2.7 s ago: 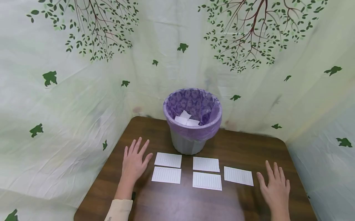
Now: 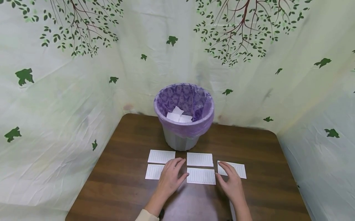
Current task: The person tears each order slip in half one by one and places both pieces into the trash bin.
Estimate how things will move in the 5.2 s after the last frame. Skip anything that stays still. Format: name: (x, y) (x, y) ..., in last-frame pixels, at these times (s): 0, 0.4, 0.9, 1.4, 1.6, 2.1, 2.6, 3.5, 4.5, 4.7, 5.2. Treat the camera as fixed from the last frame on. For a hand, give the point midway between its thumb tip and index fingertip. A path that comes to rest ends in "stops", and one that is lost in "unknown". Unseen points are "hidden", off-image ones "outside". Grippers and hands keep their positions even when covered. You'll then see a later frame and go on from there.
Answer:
left hand: (182, 167) (185, 169) (189, 170) (192, 173) (192, 173) (193, 173) (193, 174) (193, 175) (191, 170) (191, 168) (190, 165)
right hand: (212, 168) (207, 170) (202, 172) (199, 172) (199, 173) (198, 173) (196, 173) (197, 173) (195, 170) (195, 169) (194, 166)

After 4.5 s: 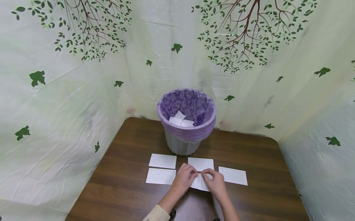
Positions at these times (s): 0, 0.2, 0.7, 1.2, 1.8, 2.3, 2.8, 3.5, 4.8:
white lined order slip: (200, 182) (199, 182) (200, 179) (200, 180) (201, 180) (201, 180) (202, 179) (205, 175) (212, 175)
left hand: (192, 173) (192, 172) (192, 168) (192, 169) (192, 168) (192, 169) (193, 170) (195, 173) (201, 185)
right hand: (197, 174) (196, 172) (196, 169) (196, 169) (197, 168) (197, 168) (199, 168) (202, 165) (208, 163)

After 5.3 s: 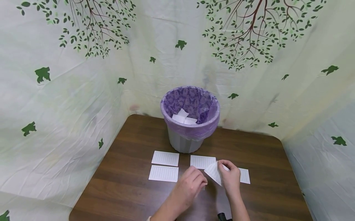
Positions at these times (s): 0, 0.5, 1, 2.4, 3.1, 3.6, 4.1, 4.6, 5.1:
white lined order slip: (214, 173) (214, 170) (212, 160) (204, 121) (197, 114) (197, 114) (198, 120) hidden hidden
torn half of white order slip: (198, 165) (192, 158) (186, 150) (184, 117) (182, 113) (183, 115) hidden hidden hidden
left hand: (202, 181) (191, 168) (183, 148) (177, 110) (177, 107) (177, 109) (177, 109) (178, 110) (180, 116)
right hand: (213, 162) (214, 160) (211, 150) (203, 110) (195, 104) (194, 103) (194, 103) (195, 102) (196, 108)

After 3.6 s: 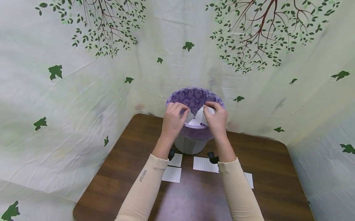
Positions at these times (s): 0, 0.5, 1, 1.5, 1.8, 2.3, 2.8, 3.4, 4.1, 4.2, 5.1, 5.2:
left hand: (183, 110) (183, 110) (184, 111) (185, 116) (186, 123) (182, 137) (175, 151) (166, 162) (162, 167) stops
right hand: (200, 105) (200, 104) (201, 104) (202, 109) (199, 117) (197, 135) (184, 150) (175, 164) (171, 169) stops

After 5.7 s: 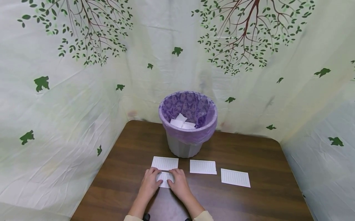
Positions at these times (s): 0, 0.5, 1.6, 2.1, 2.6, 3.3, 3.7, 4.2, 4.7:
white lined order slip: (165, 179) (165, 181) (171, 184) (177, 182) (184, 182) (189, 181) (192, 179) (194, 179) (196, 177)
left hand: (156, 176) (158, 177) (164, 174) (169, 171) (175, 170) (179, 169) (181, 170) stops
right hand: (164, 175) (163, 176) (167, 174) (171, 172) (176, 170) (180, 170) (182, 170) stops

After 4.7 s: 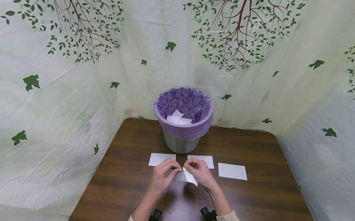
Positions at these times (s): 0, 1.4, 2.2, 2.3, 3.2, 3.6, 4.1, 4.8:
white lined order slip: (186, 176) (193, 176) (195, 160) (194, 155) (194, 123) (191, 117) (190, 117) hidden
torn half of white order slip: hidden (175, 175) (173, 157) (173, 151) (177, 119) (176, 114) hidden hidden
left hand: (176, 170) (173, 165) (171, 146) (170, 141) (175, 108) (173, 103) (172, 104) (168, 111)
right hand: (179, 166) (185, 163) (188, 147) (188, 142) (190, 111) (188, 106) stops

